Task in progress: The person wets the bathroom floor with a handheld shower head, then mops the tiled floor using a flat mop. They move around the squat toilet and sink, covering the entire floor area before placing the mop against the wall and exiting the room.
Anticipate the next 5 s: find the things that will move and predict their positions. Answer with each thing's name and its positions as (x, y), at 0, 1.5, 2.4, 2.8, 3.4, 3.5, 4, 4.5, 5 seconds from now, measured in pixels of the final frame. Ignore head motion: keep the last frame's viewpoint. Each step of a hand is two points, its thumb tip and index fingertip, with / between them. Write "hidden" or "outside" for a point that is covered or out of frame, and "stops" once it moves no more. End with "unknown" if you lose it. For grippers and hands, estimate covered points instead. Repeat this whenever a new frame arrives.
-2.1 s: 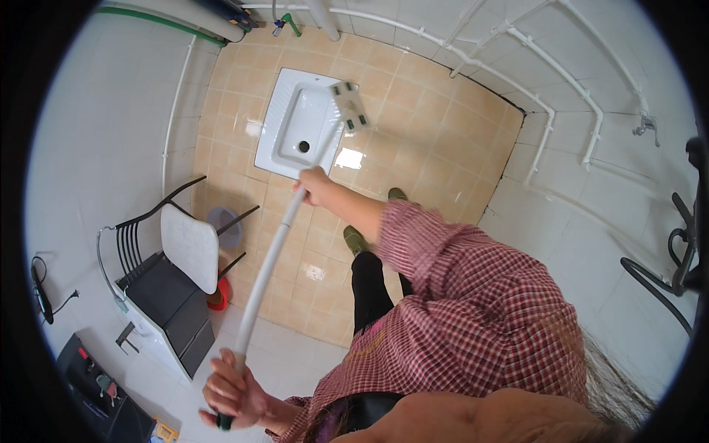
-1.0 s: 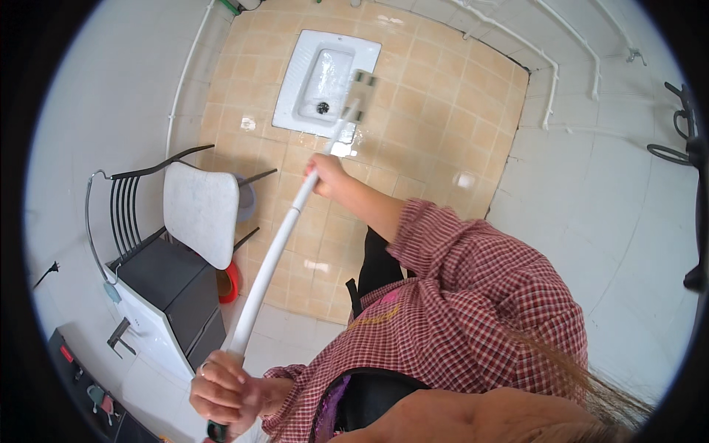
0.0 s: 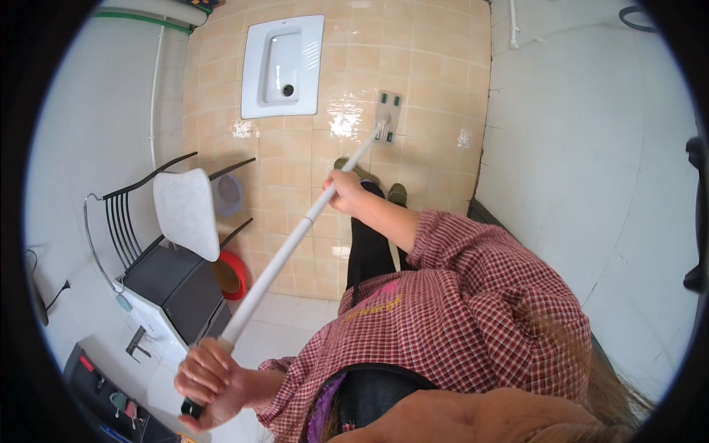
flat mop with white handle: (330, 193) (302, 151) (352, 158) (365, 209) (387, 175) (386, 176) (341, 201) (306, 236) (421, 166)
left hand: (185, 419)/(212, 398) (117, 431)/(148, 401) (316, 419)/(295, 409) outside (348, 434)/(325, 412) (345, 421)/(324, 398) (281, 428)/(289, 416) outside (324, 268)/(346, 276)
right hand: (326, 177)/(328, 176) (297, 145)/(299, 144) (338, 145)/(340, 148) (328, 200)/(329, 202) (371, 158)/(374, 163) (374, 156)/(378, 161) (320, 187)/(322, 190) (291, 207)/(292, 209) (424, 135)/(424, 139)

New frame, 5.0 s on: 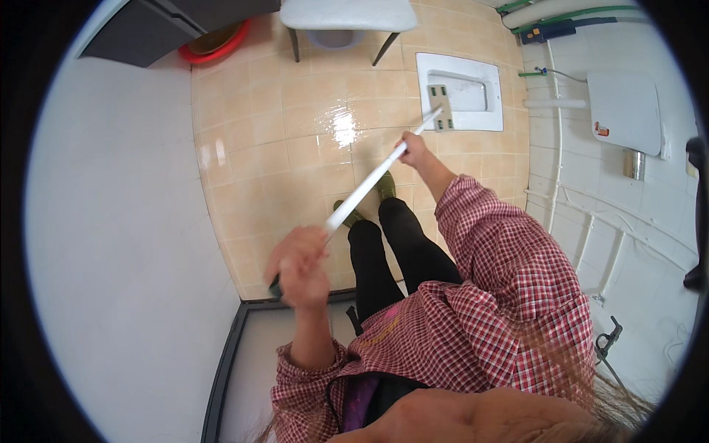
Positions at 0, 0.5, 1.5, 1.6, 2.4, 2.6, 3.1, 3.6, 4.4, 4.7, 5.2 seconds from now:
flat mop with white handle: (391, 159) (266, 170) (154, 249) (146, 248) (153, 218) (237, 153) (352, 103) (277, 103) (285, 98) (276, 120) (291, 154)
left hand: (280, 257)/(306, 267) (245, 432)/(277, 407) unknown
right hand: (399, 133)/(399, 137) (244, 172)/(246, 173) (185, 219)/(188, 225) (174, 221)/(177, 226) (180, 190)/(182, 194) (225, 149)/(226, 151) (316, 118)/(315, 121) (309, 107)/(311, 112) (290, 115)/(292, 121) (304, 123)/(309, 128) (334, 131)/(336, 136)

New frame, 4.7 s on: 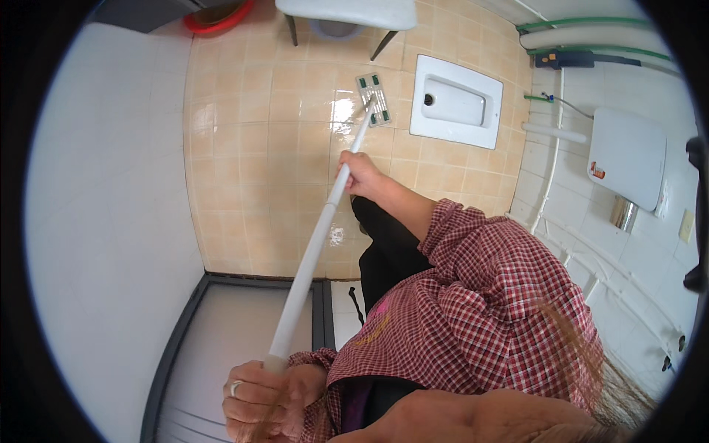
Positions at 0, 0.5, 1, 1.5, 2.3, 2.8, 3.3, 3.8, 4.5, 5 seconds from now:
flat mop with white handle: (341, 179) (340, 195) (285, 232) (327, 177) (392, 136) (400, 55) (403, 65) (427, 100) outside outside
left hand: (266, 405)/(276, 411) (233, 338)/(250, 339) outside (219, 385)/(238, 385) (337, 372)/(355, 359) (369, 308)/(372, 278) outside unknown
right hand: (341, 158)/(347, 164) (361, 158)/(363, 163) (271, 217)/(274, 219) (324, 169)/(325, 175) (368, 128)/(371, 134) (381, 43)/(382, 48) (358, 62)/(355, 65) (368, 92)/(366, 97) (387, 21)/(386, 25) (362, 12)/(360, 19)

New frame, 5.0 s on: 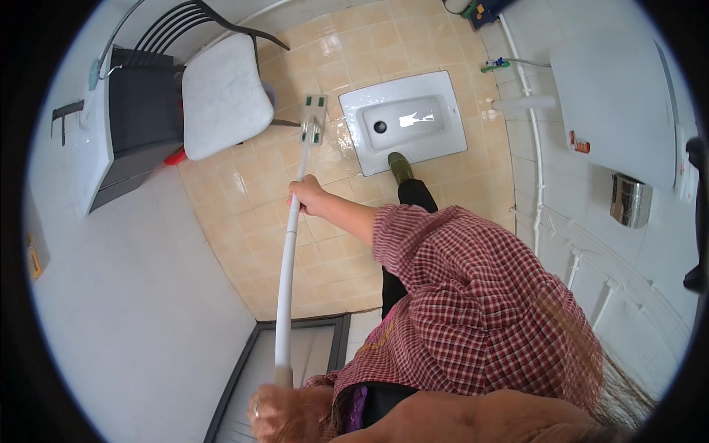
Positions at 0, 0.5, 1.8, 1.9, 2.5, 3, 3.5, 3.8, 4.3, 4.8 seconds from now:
flat mop with white handle: (295, 208) (317, 202) (325, 140) (329, 135) (332, 126) (476, 240) (430, 276) (454, 310) (442, 298) (394, 323)
left hand: (286, 434)/(290, 417) (285, 422)/(290, 406) (321, 341)/(311, 335) (294, 324)/(290, 319) (227, 270)/(224, 263) outside outside outside outside (348, 370)/(351, 371)
right hand: (294, 187)/(297, 187) (314, 182)/(315, 183) (320, 123)/(321, 126) (331, 115)/(331, 118) (350, 112)/(350, 116) (449, 164)/(451, 170) (410, 214)/(410, 217) (448, 242)/(452, 251) (428, 230)/(430, 232) (465, 143)/(465, 138)

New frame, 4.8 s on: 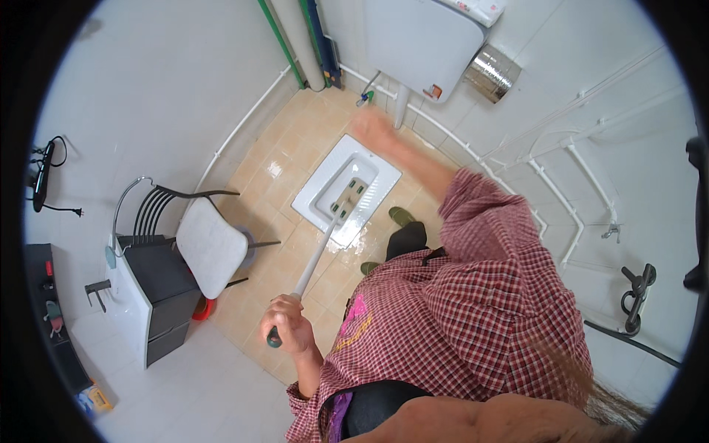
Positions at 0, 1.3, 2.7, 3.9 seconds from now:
flat mop with white handle: (315, 258) (305, 270) (354, 284) (349, 276)
left hand: (281, 312)/(292, 325) (278, 297)/(287, 310) (370, 330)/(365, 343) (361, 337)/(355, 347)
right hand: (355, 126)/(355, 123) (463, 54)/(480, 39) (350, 268)/(355, 268) (354, 265)/(358, 264)

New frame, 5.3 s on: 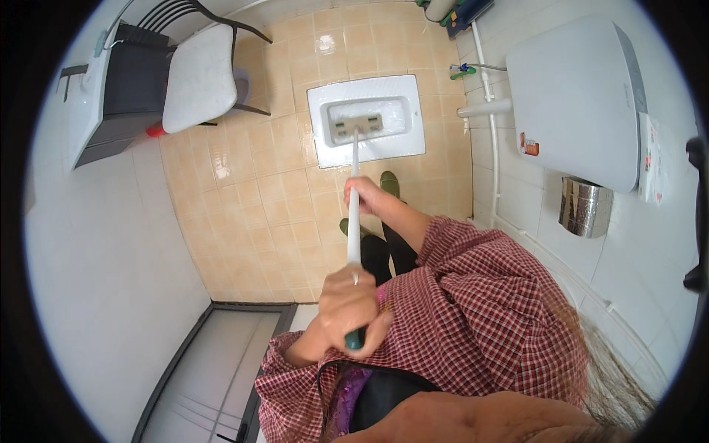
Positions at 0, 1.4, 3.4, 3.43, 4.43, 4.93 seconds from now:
flat mop with white handle: (354, 206) (358, 193) (335, 257) (333, 258) (292, 269) (286, 238)
left hand: (380, 315)/(360, 322) (381, 308)/(360, 311) (342, 395)/(326, 390) (339, 400)/(324, 395) (297, 412)/(312, 405) (287, 367)/(292, 363)
right hand: (343, 188)/(348, 188) (350, 170)/(356, 173) (334, 232)/(340, 234) (331, 237)/(337, 239) (287, 233)/(290, 233) (293, 201)/(300, 201)

